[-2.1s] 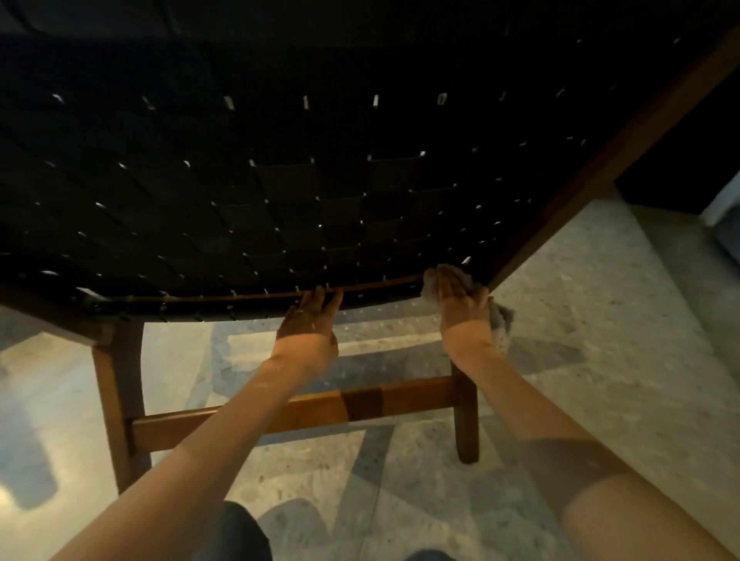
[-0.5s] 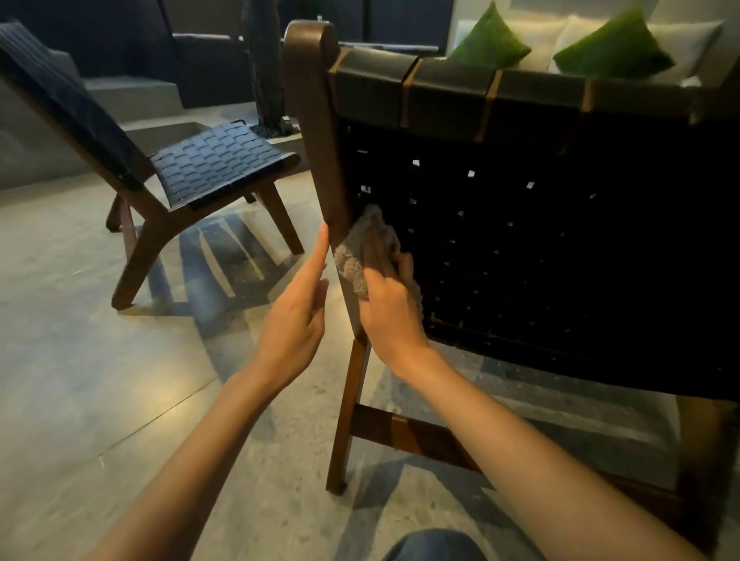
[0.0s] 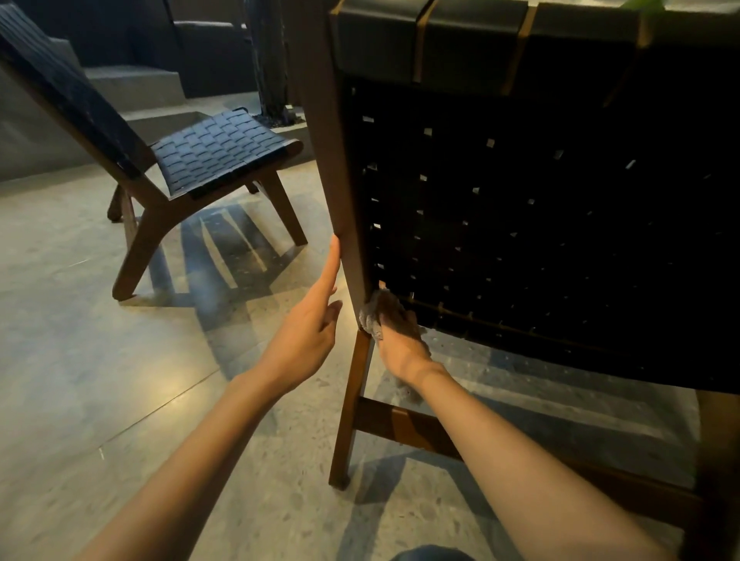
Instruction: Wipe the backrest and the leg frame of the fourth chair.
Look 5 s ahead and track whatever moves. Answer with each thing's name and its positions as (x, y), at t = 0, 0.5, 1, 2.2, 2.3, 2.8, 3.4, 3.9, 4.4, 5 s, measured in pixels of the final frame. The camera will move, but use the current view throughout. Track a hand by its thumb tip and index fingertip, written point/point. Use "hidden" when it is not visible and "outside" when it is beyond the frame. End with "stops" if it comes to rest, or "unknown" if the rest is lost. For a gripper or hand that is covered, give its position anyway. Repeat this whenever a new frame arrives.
grey-beige cleaning cloth: (379, 315) (379, 324) (365, 381) (327, 268) (313, 205) (320, 102) (354, 277) (365, 324) (365, 363) (373, 322)
left hand: (338, 301)/(336, 236) (375, 336)/(372, 304) (363, 345)/(349, 302) (271, 200)/(262, 186) (258, 146)/(248, 125) (312, 62)/outside (351, 259)/(331, 220) (361, 307)/(359, 287) (363, 321)/(343, 296) (357, 286)/(338, 254)
right hand: (384, 328)/(387, 303) (374, 365)/(382, 322) (378, 337)/(370, 307) (393, 214)/(398, 207) (389, 168)/(396, 161) (331, 125)/(377, 100) (363, 268)/(377, 245) (374, 308)/(381, 300) (373, 343)/(382, 342) (390, 290)/(389, 290)

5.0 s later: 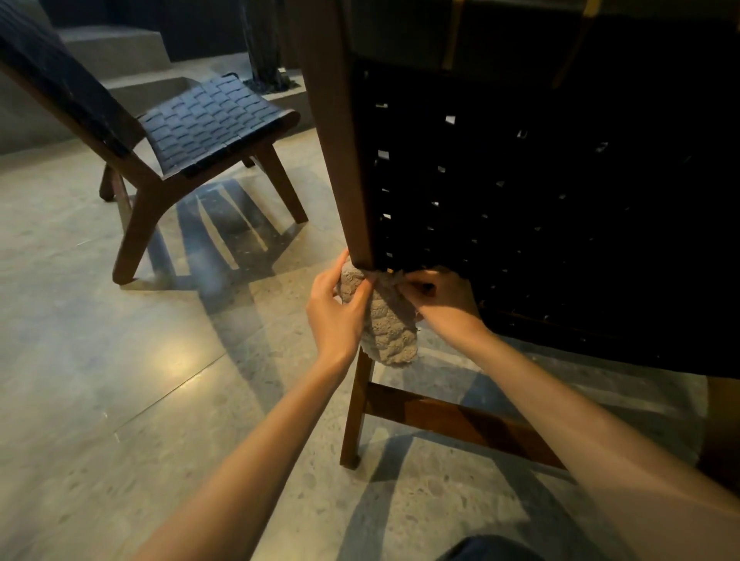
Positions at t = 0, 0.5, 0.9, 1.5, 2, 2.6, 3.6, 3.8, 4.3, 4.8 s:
grey-beige cleaning cloth: (384, 315) (376, 333) (374, 362) (356, 409) (381, 397) (371, 344) (367, 366) (364, 388) (365, 408) (377, 404)
left hand: (366, 279)/(345, 245) (371, 310)/(356, 284) (370, 327)/(358, 310) (365, 388)/(365, 368) (372, 363)/(377, 359) (352, 325)/(321, 323) (359, 341)/(369, 333) (360, 378)/(366, 362) (364, 434)/(351, 406) (377, 413)/(359, 380)
right hand: (401, 281)/(399, 280) (392, 330)/(383, 315) (382, 332)/(389, 332) (395, 362)/(385, 345) (386, 379)/(400, 373) (379, 341)/(385, 320) (361, 359)/(371, 331) (359, 390)/(368, 356) (366, 425)/(368, 384) (390, 403)/(404, 363)

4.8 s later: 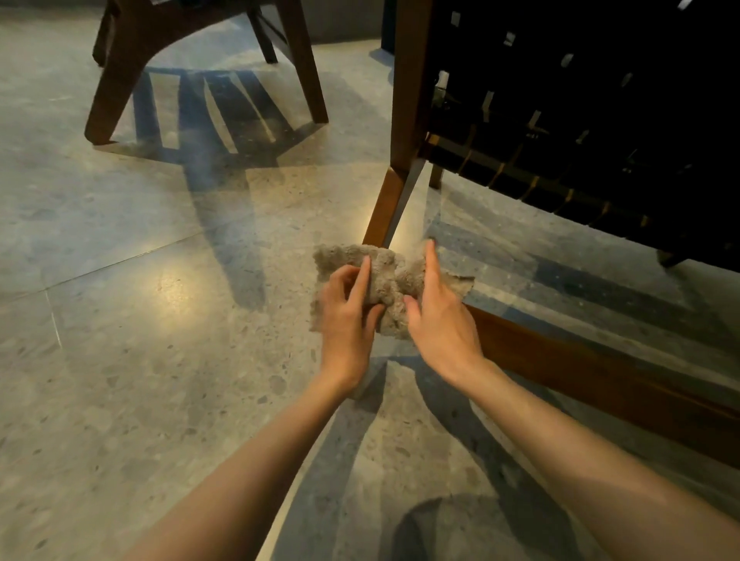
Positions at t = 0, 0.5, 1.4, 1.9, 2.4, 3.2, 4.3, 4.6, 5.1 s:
grey-beige cleaning cloth: (385, 289) (420, 294) (442, 317) (578, 372) (725, 434) outside hidden hidden outside
left hand: (382, 306)/(366, 254) (411, 323)/(415, 267) (409, 340)/(417, 283) (544, 385)/(546, 332) (705, 449)/(717, 390) outside unknown
right hand: (403, 290)/(435, 232) (436, 325)/(493, 286) (439, 346)/(450, 286) (583, 416)/(595, 350) (725, 478)/outside outside unknown

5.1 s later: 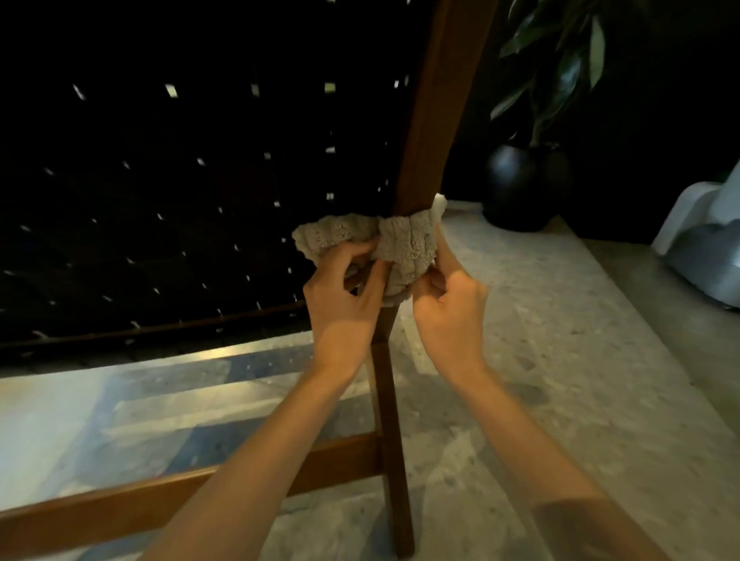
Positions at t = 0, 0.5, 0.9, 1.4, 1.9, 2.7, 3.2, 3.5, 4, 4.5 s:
grey-beige cleaning cloth: (384, 249) (372, 318) (362, 345) (373, 338) (372, 357) (403, 433) (360, 403) (364, 454) (376, 516) (365, 514)
left hand: (382, 259)/(378, 244) (373, 339)/(372, 328) (353, 369)/(350, 362) (362, 342)/(354, 315) (372, 371)/(367, 344) (367, 429)/(370, 447) (320, 430)/(316, 407) (321, 440)/(327, 417) (319, 443)/(326, 418) (316, 446)/(332, 431)
right hand: (414, 272)/(427, 215) (395, 346)/(384, 334) (386, 355)/(387, 320) (382, 338)/(382, 307) (384, 368)/(377, 355) (431, 414)/(429, 416) (363, 383)/(393, 356) (374, 444)/(390, 417) (380, 491)/(408, 451) (375, 469)/(406, 432)

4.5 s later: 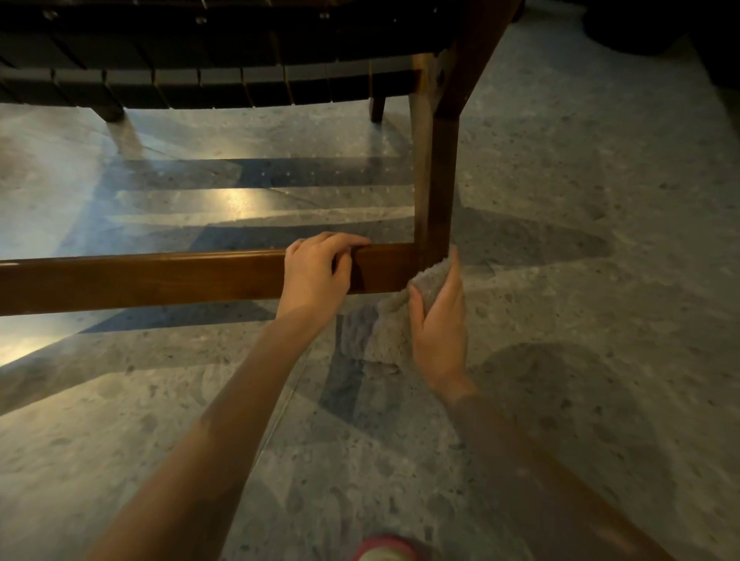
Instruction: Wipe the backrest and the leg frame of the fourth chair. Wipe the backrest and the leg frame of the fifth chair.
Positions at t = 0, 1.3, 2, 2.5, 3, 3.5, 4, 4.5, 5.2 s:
grey-beige cleaning cloth: (393, 324) (25, 278) hidden hidden hidden hidden hidden hidden hidden
left hand: (343, 246)/(364, 234) outside unknown
right hand: (411, 282)/(453, 249) outside unknown

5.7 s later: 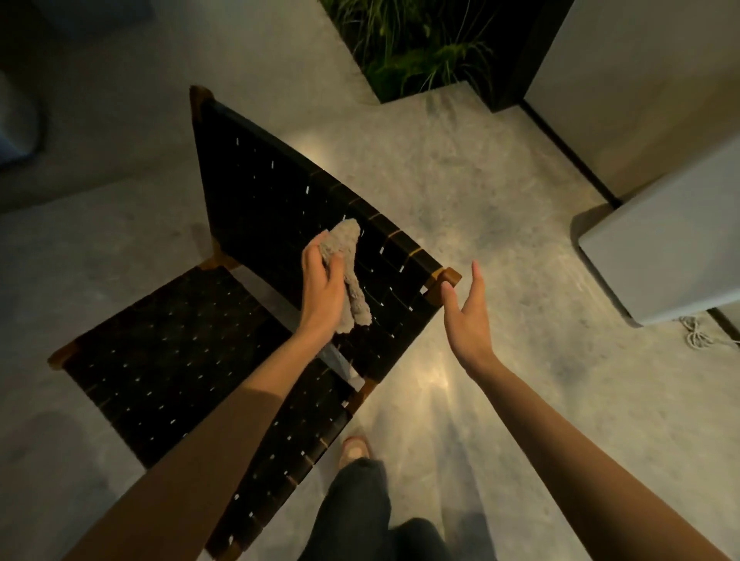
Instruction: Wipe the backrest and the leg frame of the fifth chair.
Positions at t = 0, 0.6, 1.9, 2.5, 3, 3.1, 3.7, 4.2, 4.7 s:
grey-beige cleaning cloth: (346, 273) (384, 275) (403, 305) (376, 363) (381, 400) (388, 404) (422, 407) (429, 352) (422, 307)
left hand: (336, 255)/(326, 232) (413, 292)/(408, 278) (430, 315)/(431, 294) (391, 369)/(385, 358) (384, 393)/(386, 383) (384, 394)/(382, 379) (430, 407)/(433, 395) (417, 334)/(419, 337) (422, 287)/(420, 298)
right hand: (446, 280)/(473, 259) (446, 279)/(449, 265) (425, 338)/(426, 307) (413, 354)/(411, 331) (391, 389)/(392, 379) (391, 394)/(390, 383) (430, 398)/(428, 394) (471, 340)/(466, 336) (434, 285)/(455, 262)

